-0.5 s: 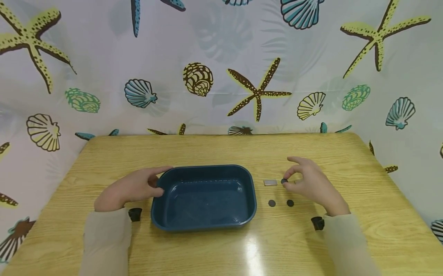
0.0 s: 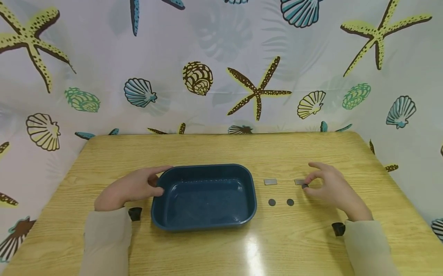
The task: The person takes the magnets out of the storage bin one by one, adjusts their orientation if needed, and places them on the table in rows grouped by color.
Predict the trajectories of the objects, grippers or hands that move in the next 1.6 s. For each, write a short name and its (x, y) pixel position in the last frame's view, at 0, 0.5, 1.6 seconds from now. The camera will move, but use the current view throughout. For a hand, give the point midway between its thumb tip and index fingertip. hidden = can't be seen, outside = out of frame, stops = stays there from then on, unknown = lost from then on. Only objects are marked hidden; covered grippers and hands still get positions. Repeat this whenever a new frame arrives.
small round dark magnet: (305, 186) (310, 194) (309, 202)
right hand: (285, 184) (290, 190) (288, 192)

